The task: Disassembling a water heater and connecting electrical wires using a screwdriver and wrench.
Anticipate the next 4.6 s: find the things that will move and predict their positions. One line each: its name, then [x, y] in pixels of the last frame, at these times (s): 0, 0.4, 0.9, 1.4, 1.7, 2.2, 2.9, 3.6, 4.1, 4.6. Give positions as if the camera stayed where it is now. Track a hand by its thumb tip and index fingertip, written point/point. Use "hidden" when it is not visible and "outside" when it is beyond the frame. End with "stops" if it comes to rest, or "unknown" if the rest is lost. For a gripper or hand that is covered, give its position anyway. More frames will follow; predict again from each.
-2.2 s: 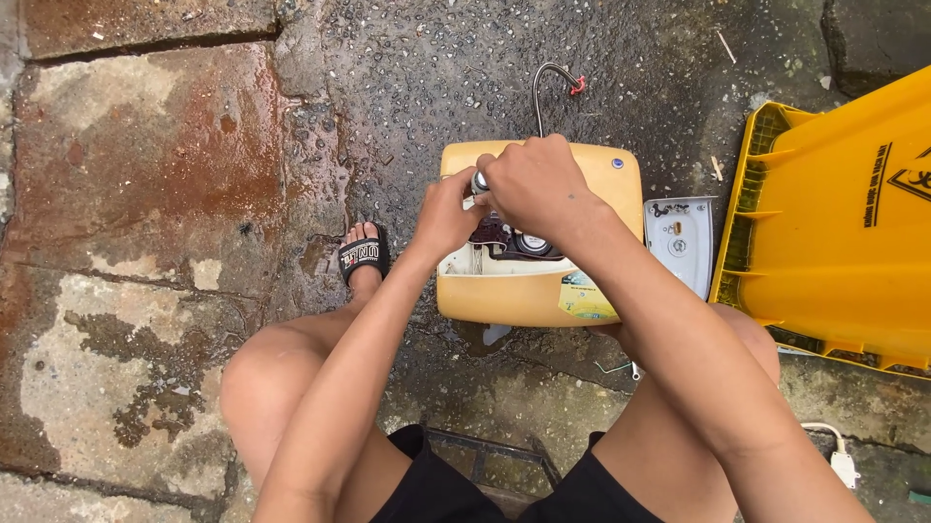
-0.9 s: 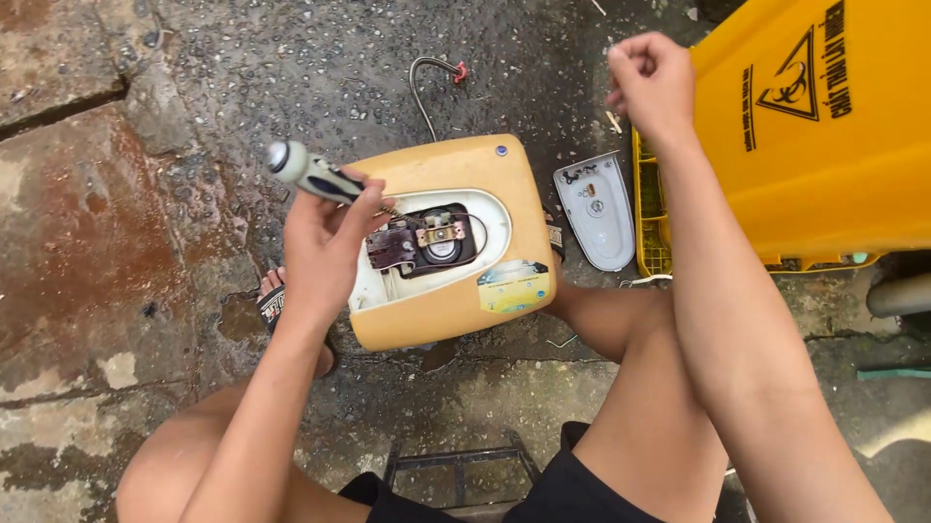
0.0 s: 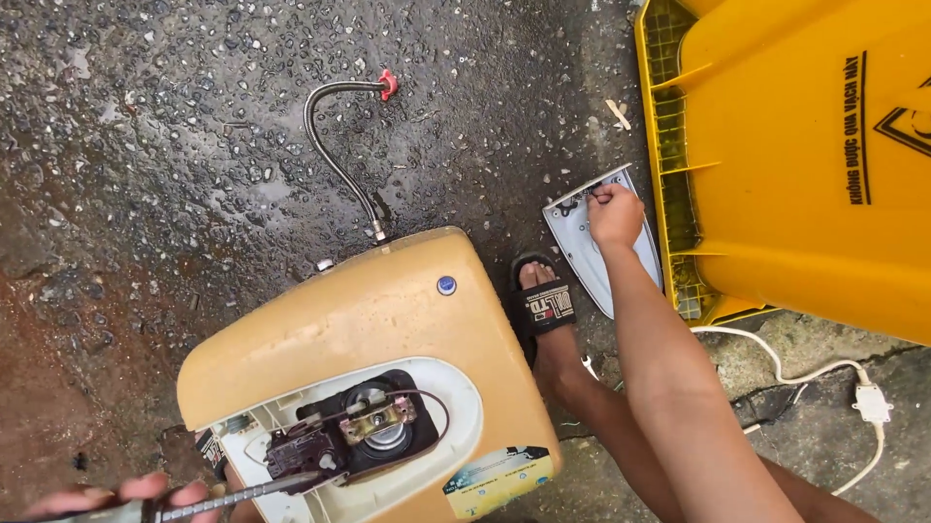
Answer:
grey and blue screwdriver: [138, 513] [132, 504] outside outside outside [144, 511] [187, 485] [163, 505] outside outside
left hand: [80, 515]/[100, 493] [71, 508]/[100, 471] [64, 519]/[101, 491] outside outside [94, 514]/[116, 479] [157, 488]/[166, 455] [122, 508]/[143, 469] outside outside
right hand: [592, 202]/[594, 198] [594, 204]/[599, 210] [592, 227]/[593, 221] [603, 230]/[601, 225] [617, 235]/[617, 232] [593, 208]/[595, 201] [597, 190]/[598, 192] [605, 191]/[610, 191] [618, 179]/[620, 162] outside

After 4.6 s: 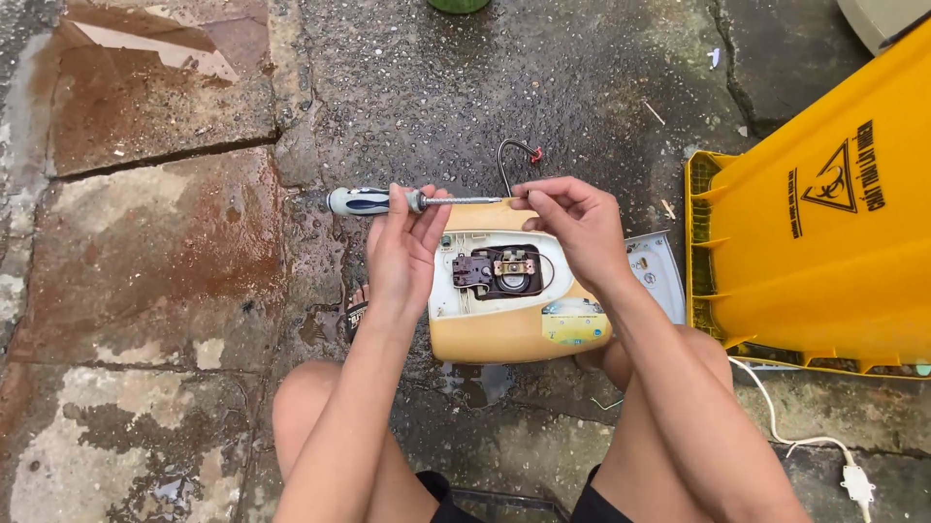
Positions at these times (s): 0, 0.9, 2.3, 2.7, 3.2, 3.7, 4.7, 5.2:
grey and blue screwdriver: [410, 200] [415, 195] [470, 252] [471, 254] [472, 254] [461, 261] [461, 277] hidden
left hand: [387, 188]/[407, 196] [428, 189]/[425, 182] [469, 272]/[472, 256] [471, 274]/[473, 262] [480, 273]/[473, 256] [476, 279]/[467, 254] [483, 286]/[473, 245] [476, 286]/[471, 245]
right hand: [530, 194]/[524, 183] [515, 204]/[506, 209] [472, 264]/[459, 241] [473, 265]/[462, 244] [455, 262]/[485, 244] [462, 275]/[468, 251] [461, 270]/[479, 251] [455, 280]/[477, 250]

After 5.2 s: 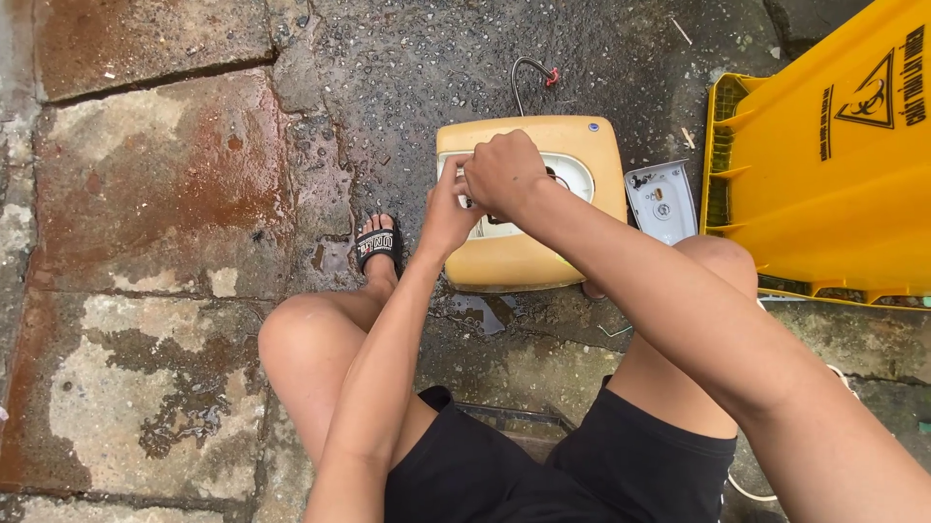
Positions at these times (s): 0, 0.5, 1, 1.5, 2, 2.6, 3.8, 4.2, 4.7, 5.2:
left hand: [485, 208]/[480, 164] [487, 205]/[476, 168] [488, 207]/[481, 165] [490, 208]/[482, 176] [487, 209]/[480, 169] [486, 213]/[481, 181] [463, 220]/[464, 189] [476, 213]/[483, 201] [479, 214]/[480, 211] [474, 217]/[476, 216]
right hand: [464, 201]/[486, 170] [471, 178]/[482, 172] [474, 186]/[486, 171] [473, 193]/[487, 175] [475, 199]/[492, 176] [479, 192]/[493, 180] [486, 186]/[498, 187] [486, 197]/[493, 183] [488, 203]/[487, 190] [479, 211]/[482, 195]

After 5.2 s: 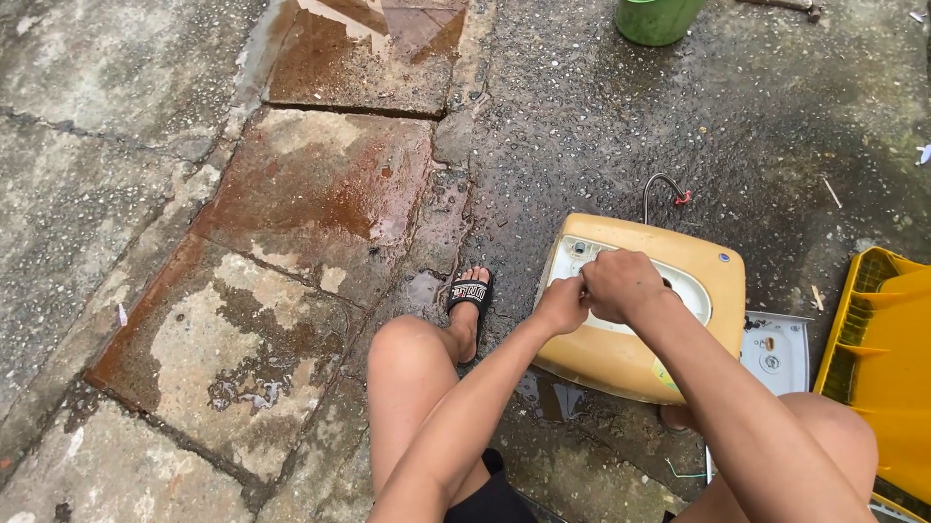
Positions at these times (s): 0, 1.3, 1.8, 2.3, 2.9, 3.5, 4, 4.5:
grey and blue screwdriver: hidden [653, 287] [627, 255] [583, 237] [582, 237] [568, 176] [534, 196] [598, 221]
small black plastic clip: hidden hidden hidden [730, 330] [731, 344] [818, 324] [746, 261] [895, 336]
left hand: [585, 302]/[586, 301] [629, 299]/[619, 291] [635, 280]/[630, 271] [594, 269]/[594, 248] [600, 258]/[596, 242] [592, 195]/[588, 180] [553, 220]/[550, 204] [617, 251]/[614, 235]
right hand: [598, 299]/[604, 285] [659, 305]/[671, 283] [851, 294]/[859, 288] [732, 364]/[733, 366] [731, 358]/[729, 362] [822, 328]/[828, 320] [753, 277]/[749, 261] [884, 350]/[890, 341]

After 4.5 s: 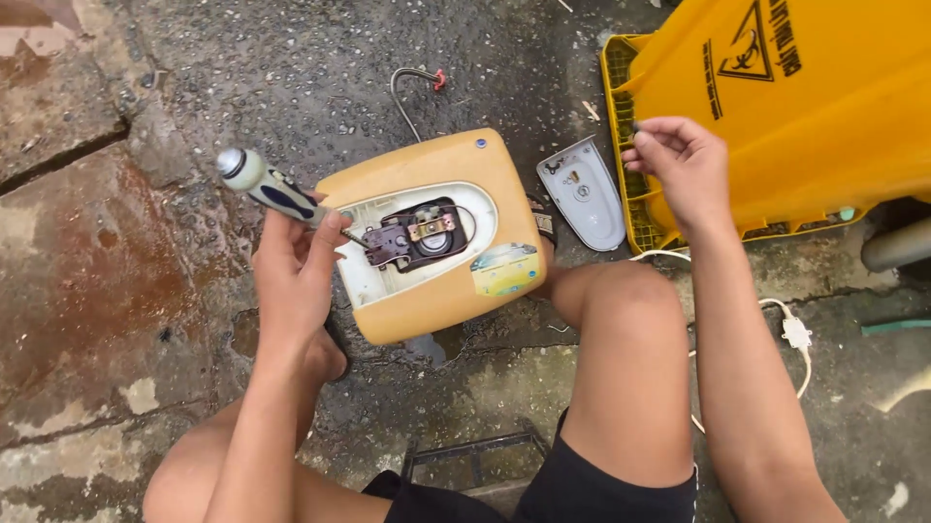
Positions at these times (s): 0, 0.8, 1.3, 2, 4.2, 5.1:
grey and blue screwdriver: [288, 198] [401, 184] [430, 280] hidden [563, 334] [563, 334]
white power cord with green wire: [775, 304] [775, 304] [770, 295] [810, 286] hidden outside
left hand: [334, 218]/[324, 199] [393, 220]/[384, 202] [424, 311]/[418, 293] [527, 367]/[522, 356] unknown
right hand: [638, 143]/[639, 131] [601, 275]/[599, 275] [629, 259]/[635, 268] [705, 326]/[701, 319] unknown

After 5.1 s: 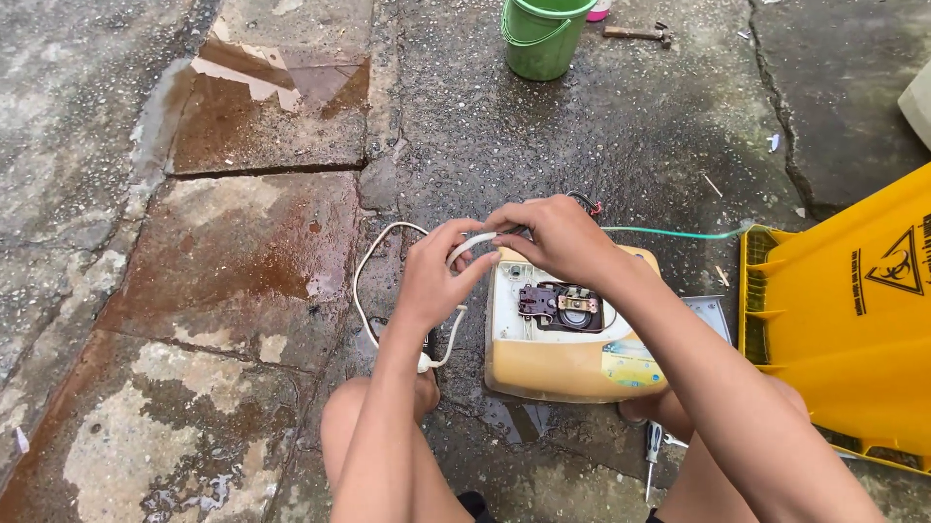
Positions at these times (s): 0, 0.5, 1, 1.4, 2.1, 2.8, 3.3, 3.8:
white power cord with green wire: [371, 247] [381, 240] [384, 246] [383, 248] [391, 241] [402, 237] [410, 242] [402, 244]
left hand: [496, 260]/[483, 231] [511, 232]/[511, 237] [525, 232]/[521, 242] [516, 219]/[515, 230] [526, 227]/[531, 239] [526, 226]/[537, 237] [520, 225]/[527, 232] [530, 229]/[536, 240]
right hand: [503, 243]/[489, 231] [537, 229]/[535, 224] [545, 227]/[535, 229] [538, 220]/[527, 216] [550, 222]/[543, 217] [550, 219]/[543, 206] [555, 221]/[549, 224] [543, 224]/[542, 208]

